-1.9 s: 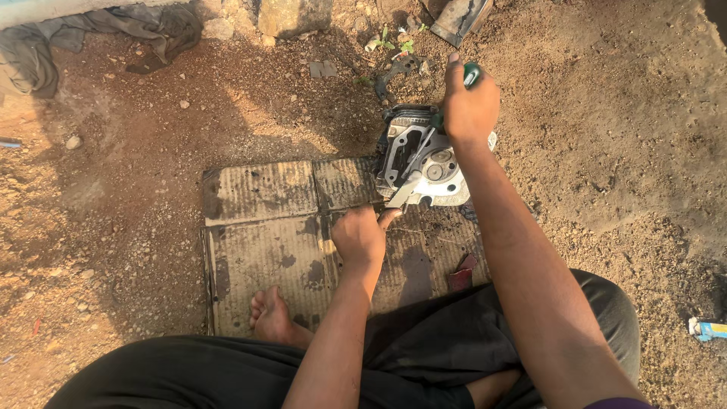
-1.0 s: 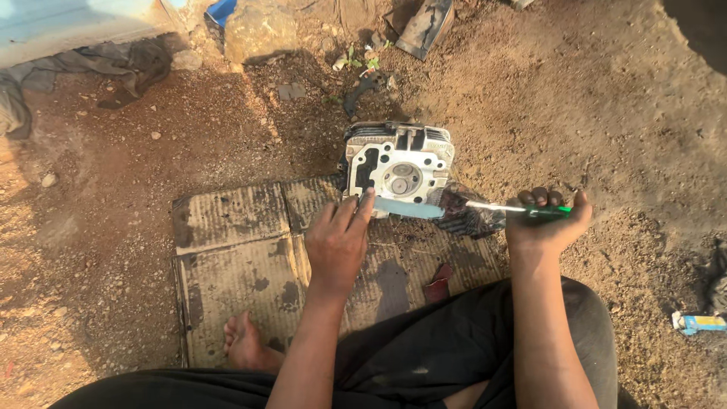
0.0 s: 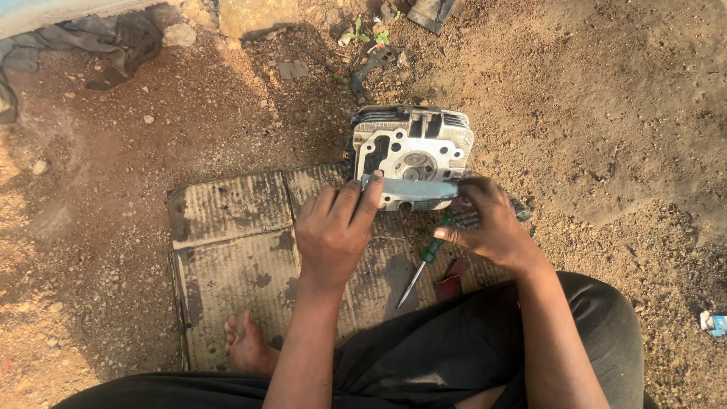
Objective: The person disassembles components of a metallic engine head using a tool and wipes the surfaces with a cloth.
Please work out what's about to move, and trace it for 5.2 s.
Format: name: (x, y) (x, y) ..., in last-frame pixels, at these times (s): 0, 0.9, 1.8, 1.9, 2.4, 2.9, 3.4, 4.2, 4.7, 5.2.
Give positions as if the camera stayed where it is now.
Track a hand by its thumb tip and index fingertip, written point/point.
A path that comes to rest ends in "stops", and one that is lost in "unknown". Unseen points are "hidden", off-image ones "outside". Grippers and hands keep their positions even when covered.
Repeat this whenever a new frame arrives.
green-handled screwdriver: (426, 259) (457, 294) stops
flat metal blade: (413, 189) (400, 278) (378, 271) (381, 265) (403, 230) (410, 227) (402, 229) (437, 248) (428, 233) (410, 200)
dark patterned rag: (491, 208) (491, 208) (491, 208) (491, 208) (491, 208) (491, 208) (469, 203) (435, 212) (486, 210) (497, 214)
left hand: (363, 197)/(378, 174) (385, 198)/(383, 178) (317, 179)/(322, 175) (322, 181)/(323, 171) (381, 203)/(380, 196) (401, 207)/(400, 210) (394, 207)/(391, 209) (425, 227)/(422, 223) (419, 211)/(414, 212) (402, 197)/(402, 198)
right hand: (433, 238)/(457, 181) (442, 189)/(433, 185) (388, 274)/(388, 253) (387, 262)/(391, 247) (411, 223)/(404, 235) (422, 212)/(413, 211) (487, 221)/(477, 195) (423, 214)/(423, 207) (512, 171)/(500, 181) (412, 218)/(406, 231)

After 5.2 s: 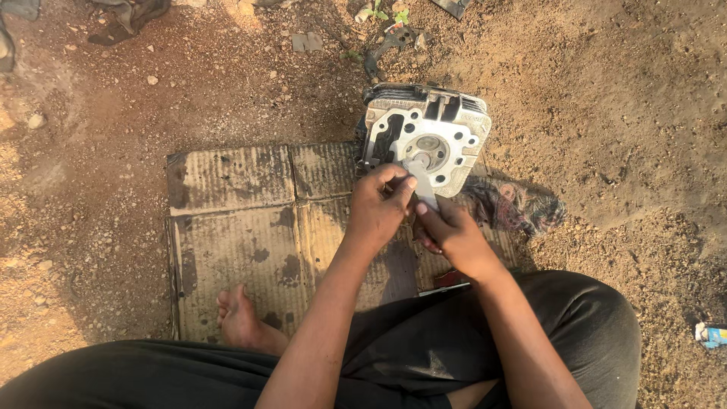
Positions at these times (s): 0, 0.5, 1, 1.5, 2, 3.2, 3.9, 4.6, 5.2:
metal engine cylinder head: (425, 139) (425, 139) (420, 149) (411, 154) (404, 154) (407, 139) stops
flat metal blade: (421, 185) (467, 170) (497, 157) (475, 159) (474, 150) (398, 186) (408, 182) (402, 185) (399, 193)
left hand: (412, 183)/(411, 185) (361, 188)/(357, 146) (367, 205)/(347, 148) (389, 221)/(352, 152) (388, 218)/(356, 172) (388, 209)/(350, 169) stops
right hand: (420, 205)/(413, 218) (472, 183)/(470, 187) (493, 172)/(483, 165) (480, 172)/(474, 164) (472, 159)/(462, 151) (403, 190)/(407, 192) (421, 190)/(410, 166) (408, 195)/(410, 189) (405, 194)/(411, 192)

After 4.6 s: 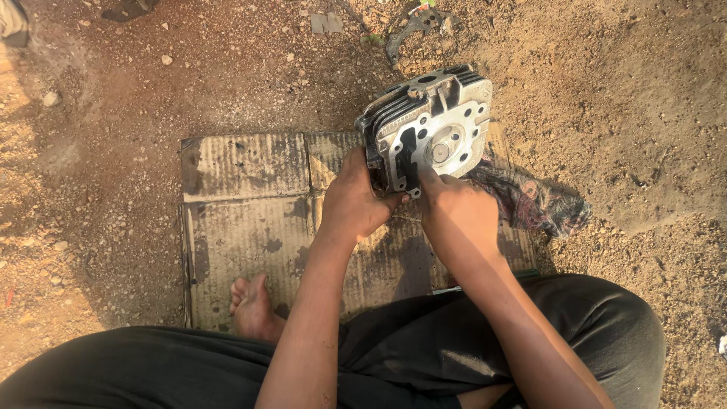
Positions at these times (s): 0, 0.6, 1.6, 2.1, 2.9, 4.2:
left hand: (407, 201)/(371, 155) (405, 204)/(367, 159) (397, 196)/(360, 139) (396, 198)/(356, 139) (399, 216)/(356, 163) (401, 206)/(364, 166)
right hand: (425, 191)/(427, 184) (422, 190)/(429, 187) (419, 196)/(421, 190) (426, 185)/(429, 179) (424, 187)/(431, 186) (413, 208)/(414, 195)

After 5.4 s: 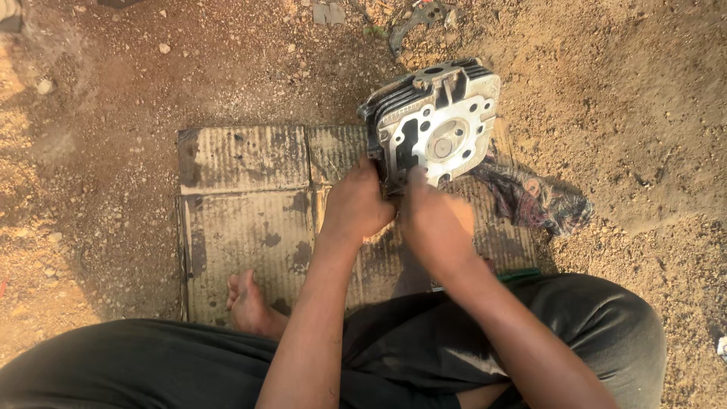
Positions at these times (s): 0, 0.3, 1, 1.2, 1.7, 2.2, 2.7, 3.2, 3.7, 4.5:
right hand: (412, 189)/(417, 176) (423, 191)/(428, 180) (430, 198)/(425, 191) (420, 194)/(428, 201) (435, 201)/(442, 207) (437, 187)/(444, 194) (424, 192)/(433, 199) (421, 182)/(429, 189) (423, 201)/(430, 197) (416, 194)/(424, 194)

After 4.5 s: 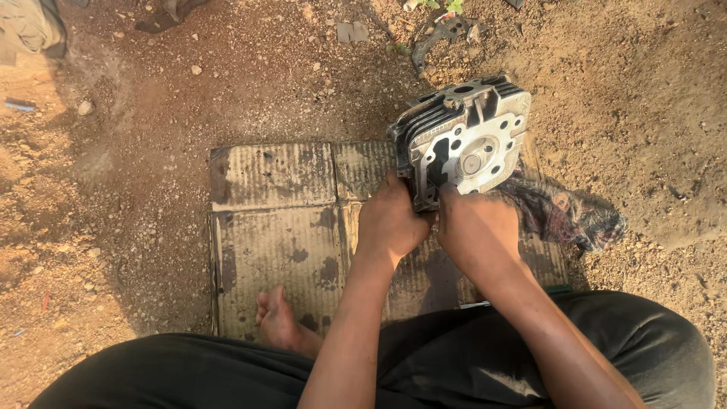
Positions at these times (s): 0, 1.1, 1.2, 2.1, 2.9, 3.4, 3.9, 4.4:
flat metal blade: hidden (443, 199) (444, 199) (528, 160) (555, 149) (573, 141) (485, 198) (574, 132)
left hand: (438, 219)/(397, 181) (436, 216)/(396, 180) (434, 217)/(395, 181) (459, 197)/(451, 186) (475, 230)/(459, 242) (469, 196)/(470, 184) (467, 173)/(459, 175) (423, 156)/(371, 117)
right hand: (448, 209)/(455, 209) (456, 211)/(464, 216) (459, 212)/(465, 217) (561, 177)/(542, 182) (505, 231)/(520, 207) (607, 169)/(579, 149) (499, 220)/(484, 206) (578, 140)/(560, 173)

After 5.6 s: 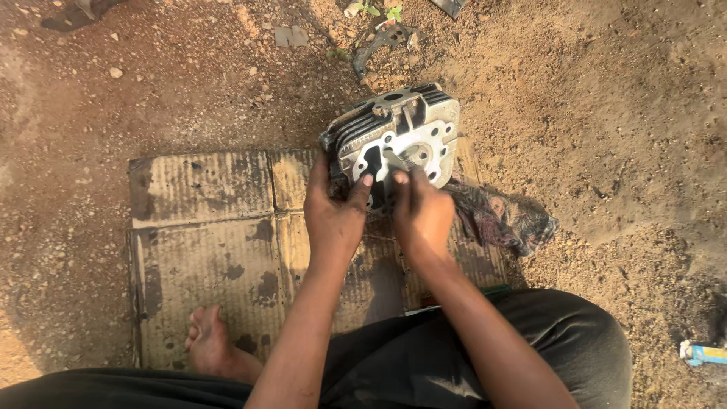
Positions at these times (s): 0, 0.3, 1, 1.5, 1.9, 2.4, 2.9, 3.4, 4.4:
metal engine cylinder head: (392, 144) (396, 143) (398, 142) (393, 140) (393, 152) (327, 155) (286, 131) (288, 133) (306, 136)
flat metal blade: (398, 162) (391, 166) (414, 150) (369, 203) (501, 126) (447, 146) (375, 185) (359, 206) (454, 160)
left hand: (373, 179)/(322, 147) (373, 180)/(331, 146) (334, 150)/(298, 138) (337, 158)/(314, 138) (354, 160)/(342, 141) (323, 148)/(282, 106) (295, 143)/(245, 116) (299, 145)/(254, 122) (318, 181)/(271, 120)
right hand: (419, 169)/(409, 164) (402, 172)/(399, 165) (432, 178)/(431, 164) (373, 232)/(357, 197) (496, 139)/(479, 153) (443, 159)/(434, 160) (377, 188)/(369, 162) (366, 217)/(354, 204) (464, 169)/(465, 161)

